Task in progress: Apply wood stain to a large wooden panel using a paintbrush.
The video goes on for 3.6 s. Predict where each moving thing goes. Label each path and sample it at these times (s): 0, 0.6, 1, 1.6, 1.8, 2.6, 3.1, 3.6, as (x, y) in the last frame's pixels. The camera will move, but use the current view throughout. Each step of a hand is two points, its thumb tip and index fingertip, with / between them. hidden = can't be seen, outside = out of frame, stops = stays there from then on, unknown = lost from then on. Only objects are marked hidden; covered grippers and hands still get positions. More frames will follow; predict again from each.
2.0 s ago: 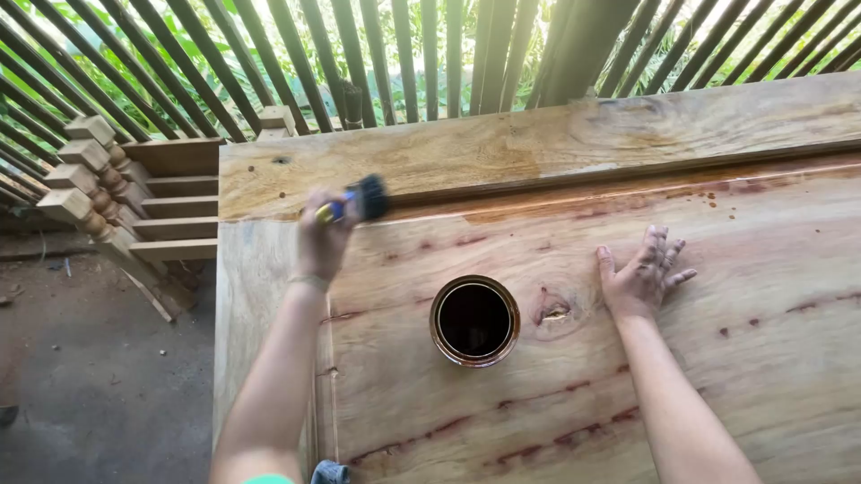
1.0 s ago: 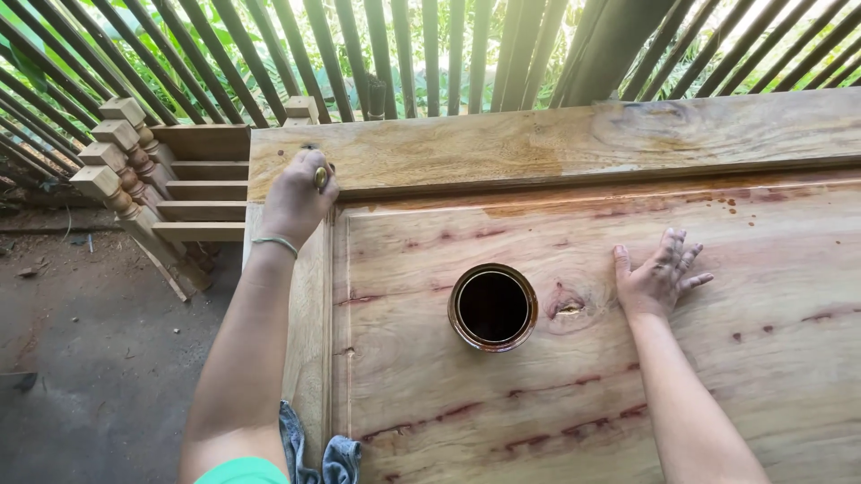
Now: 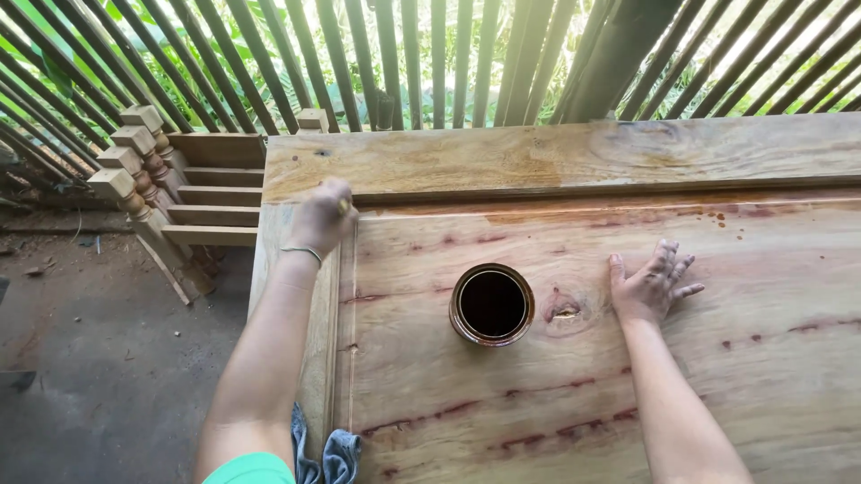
blue and yellow paintbrush: (343, 204) (388, 212) (328, 214) (272, 207) (248, 198) (386, 163) (413, 147) (307, 152)
left hand: (350, 211)/(346, 202) (397, 222)/(394, 223) (336, 219)/(326, 221) (270, 206)/(260, 208) (253, 198)/(246, 201) (396, 157)/(390, 161) (429, 150)/(434, 145) (322, 151)/(320, 145)

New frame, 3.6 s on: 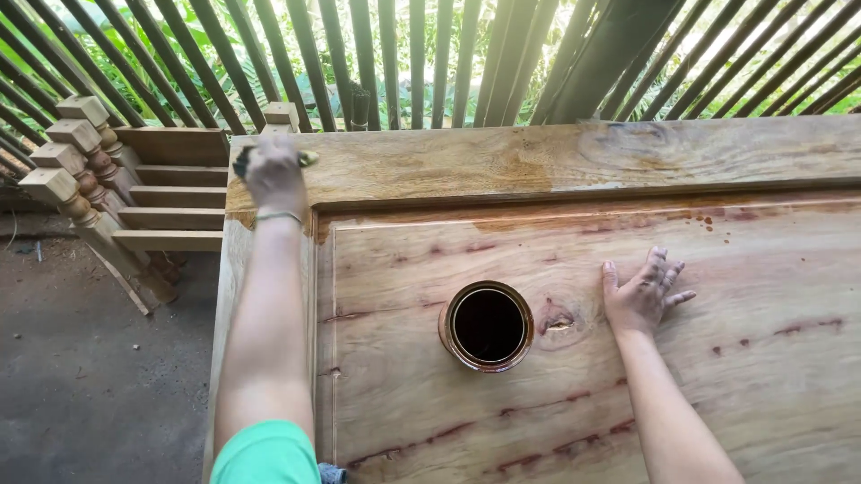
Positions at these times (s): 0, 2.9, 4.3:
blue and yellow paintbrush: (273, 160) (713, 232) (719, 311)
open can of wood stain: (487, 325) (466, 318) (713, 325)
left hand: (290, 158)/(288, 152) (477, 340)/(410, 310) (679, 343)/(630, 284)
right hand: (606, 264)/(657, 249) (713, 231)/(710, 229) (708, 319)/(717, 311)

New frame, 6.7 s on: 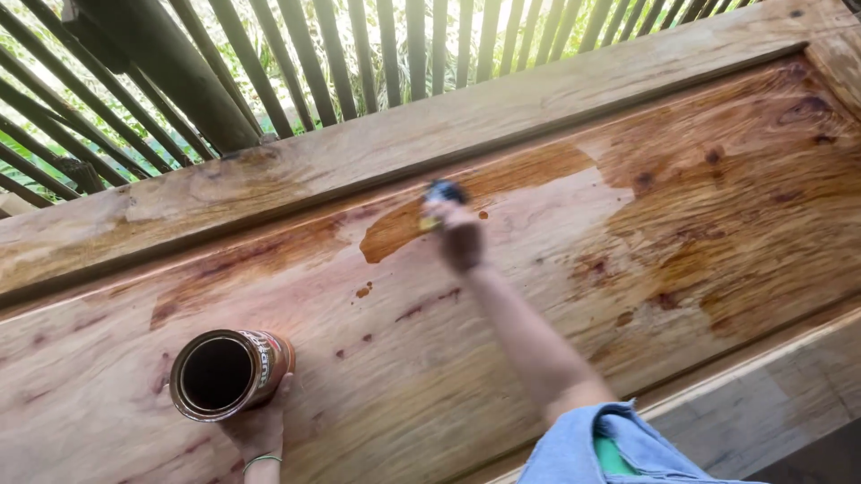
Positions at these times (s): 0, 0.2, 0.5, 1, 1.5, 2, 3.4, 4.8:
blue and yellow paintbrush: (439, 203) (350, 239) (566, 163) (508, 181) (530, 209) (500, 220) (491, 264) (417, 406)
open can of wood stain: (231, 374) (231, 371) (225, 374) (225, 377) (227, 376) (224, 380) (208, 384) (359, 397)
left hand: (290, 382)/(222, 371) (289, 381)/(220, 369) (285, 380)/(217, 370) (282, 382)/(219, 370) (289, 385)/(215, 373) (285, 386)/(212, 377) (269, 388)/(188, 394) (384, 428)/(313, 398)
right hand: (437, 213)/(438, 206) (356, 239)/(358, 233) (575, 161)/(579, 161) (498, 185)/(505, 187) (543, 204)/(546, 205) (487, 228)/(493, 222) (502, 257)/(502, 256) (416, 394)/(428, 388)

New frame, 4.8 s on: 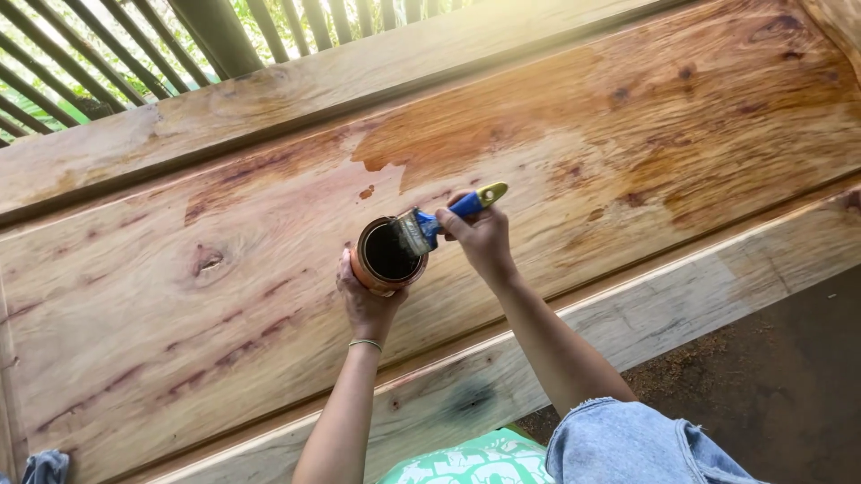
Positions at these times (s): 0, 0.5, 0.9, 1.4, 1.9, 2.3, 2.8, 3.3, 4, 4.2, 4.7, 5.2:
blue and yellow paintbrush: (441, 222) (510, 173) (599, 113) (426, 198) (626, 121) (460, 212) (620, 155) (489, 161) (653, 101) (541, 172) (593, 189) (473, 290)
open can of wood stain: (387, 254) (367, 236) (303, 279) (285, 301) (282, 306) (283, 306) (280, 307) (280, 308) (285, 302) (284, 301) (274, 307) (317, 309)
left hand: (409, 283)/(349, 252) (403, 259)/(330, 240) (307, 295)/(291, 279) (334, 301)/(269, 298) (332, 303)/(267, 302) (334, 306)/(270, 306) (331, 305)/(268, 306) (329, 306)/(270, 307) (333, 306)/(273, 299) (332, 303)/(275, 298) (324, 311)/(258, 309) (299, 331)/(299, 288)
right hand: (440, 211)/(449, 207) (525, 164)/(535, 166) (607, 103)/(610, 106) (423, 200)/(427, 197) (632, 113)/(634, 112) (454, 216)/(461, 219) (628, 146)/(634, 143) (490, 158)/(493, 155) (649, 99)/(649, 103) (539, 172)/(538, 181) (597, 186)/(601, 185) (470, 285)/(476, 284)

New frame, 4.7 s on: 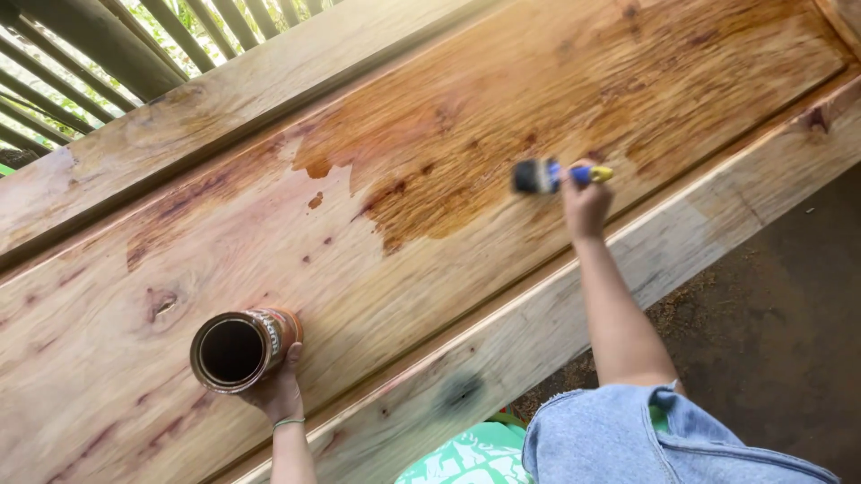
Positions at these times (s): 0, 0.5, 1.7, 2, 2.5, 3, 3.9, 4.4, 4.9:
blue and yellow paintbrush: (558, 176) (444, 303) (509, 269) (605, 215) (497, 290) (653, 204) (615, 219) (587, 231) (563, 241)
open can of wood stain: (242, 348) (286, 344) (378, 326) (346, 343) (321, 371) (302, 378) (303, 374) (304, 378) (301, 384)
left hand: (294, 344)/(228, 351) (268, 374)/(265, 324) (406, 351)/(339, 326) (386, 348)/(306, 344) (370, 365)/(285, 382) (352, 366)/(271, 389) (351, 365)/(279, 389) (352, 364)/(279, 390) (350, 369)/(275, 398)
right hand: (562, 173)/(566, 171) (440, 297)/(446, 296) (526, 258)/(534, 257) (616, 205)/(626, 203) (495, 293)/(498, 296) (662, 195)/(662, 198) (625, 212)/(626, 219) (581, 236)/(586, 240) (563, 238)/(566, 237)

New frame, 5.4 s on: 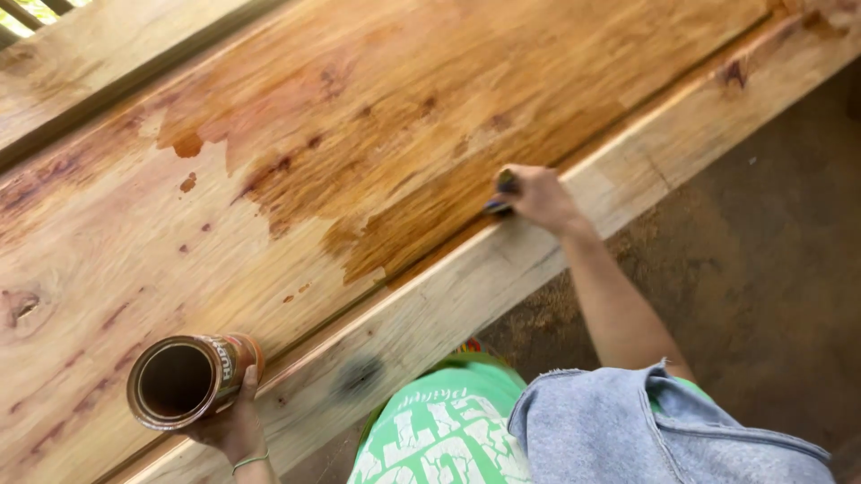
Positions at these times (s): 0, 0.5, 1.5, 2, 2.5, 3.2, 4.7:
blue and yellow paintbrush: (503, 195) (582, 149) (502, 146) (436, 204) (573, 106) (442, 133) (409, 239)
open can of wood stain: (191, 379) (202, 364) (279, 348) (269, 338) (261, 339) (255, 348) (249, 347)
left hand: (250, 370)/(164, 392) (267, 356)/(183, 381) (329, 327)/(252, 360) (323, 331)/(237, 350) (318, 335)/(230, 354) (310, 343)/(234, 346) (303, 350)/(235, 340)
right hand: (494, 195)/(503, 196) (586, 136)/(588, 134) (509, 139)/(512, 141) (432, 214)/(432, 210) (577, 96)/(580, 96) (447, 131)/(447, 127) (404, 244)/(404, 240)

